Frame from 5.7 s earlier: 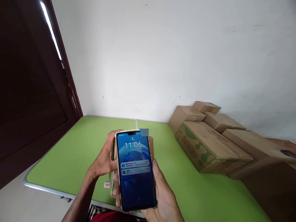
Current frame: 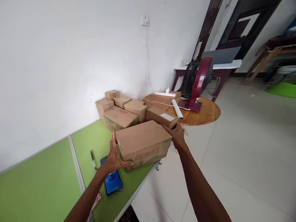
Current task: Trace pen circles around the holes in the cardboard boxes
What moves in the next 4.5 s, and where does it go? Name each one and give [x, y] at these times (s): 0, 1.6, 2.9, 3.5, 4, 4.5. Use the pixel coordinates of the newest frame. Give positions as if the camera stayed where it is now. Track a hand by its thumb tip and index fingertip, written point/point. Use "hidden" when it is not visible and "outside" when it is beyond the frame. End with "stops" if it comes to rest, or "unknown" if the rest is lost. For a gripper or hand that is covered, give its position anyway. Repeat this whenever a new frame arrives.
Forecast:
green-printed coconut carton: [142, 144] [132, 146] stops
flat brown box with white label: [161, 118] [68, 185] [62, 175] [83, 165] [53, 166] [64, 179]
left hand: [133, 163]/[113, 132] outside/[26, 213] [36, 219]/[24, 203] outside/[18, 203] outside outside

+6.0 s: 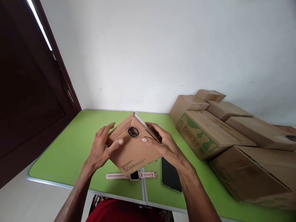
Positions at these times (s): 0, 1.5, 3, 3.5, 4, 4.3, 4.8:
flat brown box with white label: [134, 144] [135, 151] [127, 139] [137, 149] [142, 151] stops
black and clear pen: hidden hidden [179, 126] [163, 143] [169, 155] [168, 157] [173, 159]
left hand: [120, 138]/[113, 124] [125, 141]/[120, 139] [118, 135]/[113, 131] [128, 142]/[122, 132] [134, 145]/[127, 134] stops
right hand: [143, 139]/[143, 125] [131, 140]/[154, 125] [164, 121]/[166, 123] [145, 138]/[143, 135] [143, 144]/[139, 135] [142, 145]/[137, 136] [146, 147]/[139, 143]

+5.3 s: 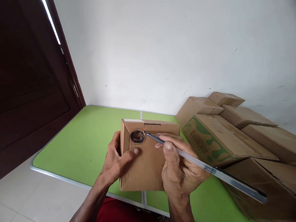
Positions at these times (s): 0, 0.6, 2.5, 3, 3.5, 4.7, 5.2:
smartphone: [174, 178] [174, 178] [176, 174] [133, 157] [134, 161] [173, 176] [167, 160]
flat brown box with white label: [148, 155] [122, 142] [134, 148] [142, 142] [150, 137] [136, 148] [137, 138]
black and clear pen: [199, 163] [155, 136] [157, 154] stops
left hand: [138, 146]/[131, 134] [114, 135]/[107, 130] [126, 141]/[121, 132] unknown
right hand: [165, 141]/[161, 137] [157, 132]/[150, 130] [191, 172]/[160, 165] [147, 147]/[120, 150] [151, 151]/[124, 158] [174, 168]/[171, 174] [171, 155]/[171, 157]

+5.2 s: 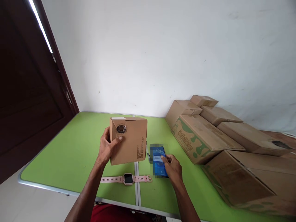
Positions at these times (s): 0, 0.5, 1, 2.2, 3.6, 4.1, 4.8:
flat brown box with white label: [129, 141] [129, 139] [130, 141] [119, 138] [90, 109] hidden hidden
left hand: [122, 137]/[116, 128] [122, 135]/[117, 127] [118, 133]/[118, 126] [102, 121]/[103, 117] [97, 113]/[88, 112] unknown

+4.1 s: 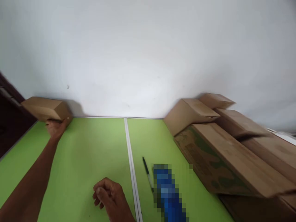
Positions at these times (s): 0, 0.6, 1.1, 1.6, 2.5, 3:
green-printed coconut carton: [259, 211] [259, 211] [293, 219] outside [165, 187] [175, 202]
right hand: [98, 186]/[93, 195] outside unknown

